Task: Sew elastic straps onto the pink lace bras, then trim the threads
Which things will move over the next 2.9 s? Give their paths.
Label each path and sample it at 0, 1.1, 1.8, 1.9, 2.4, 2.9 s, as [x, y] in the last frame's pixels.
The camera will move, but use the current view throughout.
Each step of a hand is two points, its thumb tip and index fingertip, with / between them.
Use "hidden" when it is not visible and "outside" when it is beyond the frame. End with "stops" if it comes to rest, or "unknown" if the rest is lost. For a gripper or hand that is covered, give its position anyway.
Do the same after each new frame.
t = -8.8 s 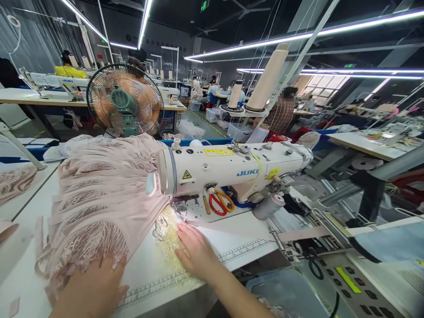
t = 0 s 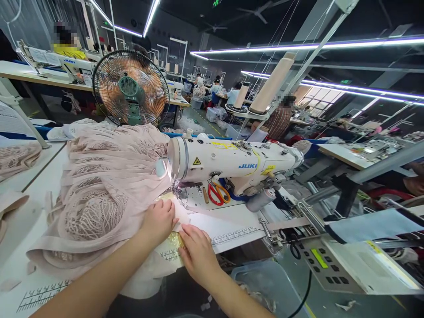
pink lace bra: [99, 225] [103, 219] [100, 215] [100, 214] [100, 211] [94, 209]
left hand: [174, 218]/[174, 206] [168, 220]/[171, 224] [166, 215]/[171, 213] [166, 215]/[172, 212] [168, 211]/[171, 211] [166, 203]/[169, 204]
right hand: [183, 248]/[177, 234] [171, 238]/[169, 218] [173, 238]/[169, 225] stops

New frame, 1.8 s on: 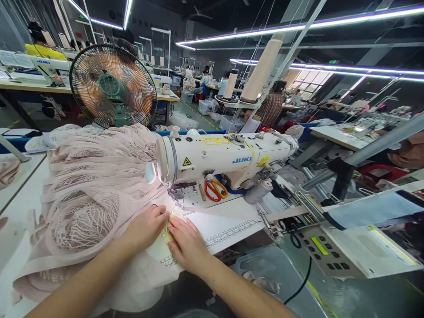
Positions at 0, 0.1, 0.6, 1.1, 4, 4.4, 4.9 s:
pink lace bra: [89, 230] [89, 229] [89, 226] [82, 224] hidden hidden hidden
pink lace bra: hidden hidden hidden hidden [119, 265] [125, 272] [126, 274]
left hand: [162, 220]/[168, 216] [163, 220]/[169, 215] [164, 215]/[168, 214] [161, 208]/[165, 207] [167, 205]/[165, 207] [170, 215]/[170, 206] [171, 217]/[170, 203]
right hand: [171, 244]/[166, 230] [172, 244]/[166, 231] [172, 243]/[167, 231] [172, 242]/[167, 232] [155, 244]/[151, 221] [174, 235]/[168, 231] [178, 234]/[173, 232]

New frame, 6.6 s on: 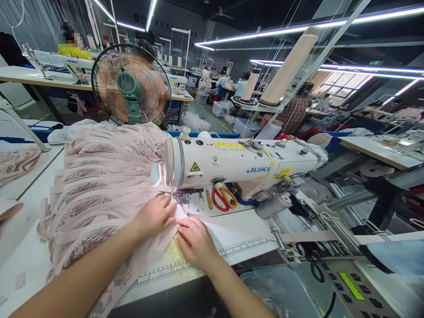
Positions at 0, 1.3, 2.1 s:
pink lace bra: [126, 272] [115, 262] [110, 273]
left hand: [174, 218]/[175, 205] [164, 215]/[173, 211] [154, 228]/[160, 216]

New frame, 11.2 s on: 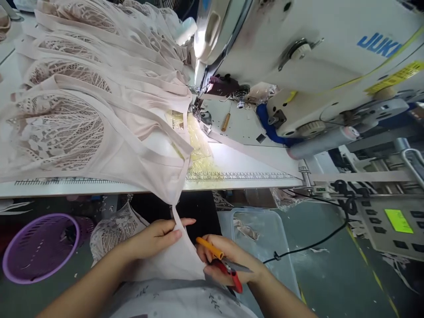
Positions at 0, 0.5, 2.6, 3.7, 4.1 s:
red and orange scissors: [222, 262] [205, 228] [213, 214] [211, 231] [211, 240]
pink lace bra: [136, 243] [124, 245] [173, 219] [148, 227] [143, 235]
left hand: [183, 233]/[194, 224] [174, 245]/[170, 259] unknown
right hand: [208, 274]/[213, 262] [199, 255]/[210, 227] [201, 229]/[205, 222] [199, 251]/[204, 234] [201, 236]/[209, 240]

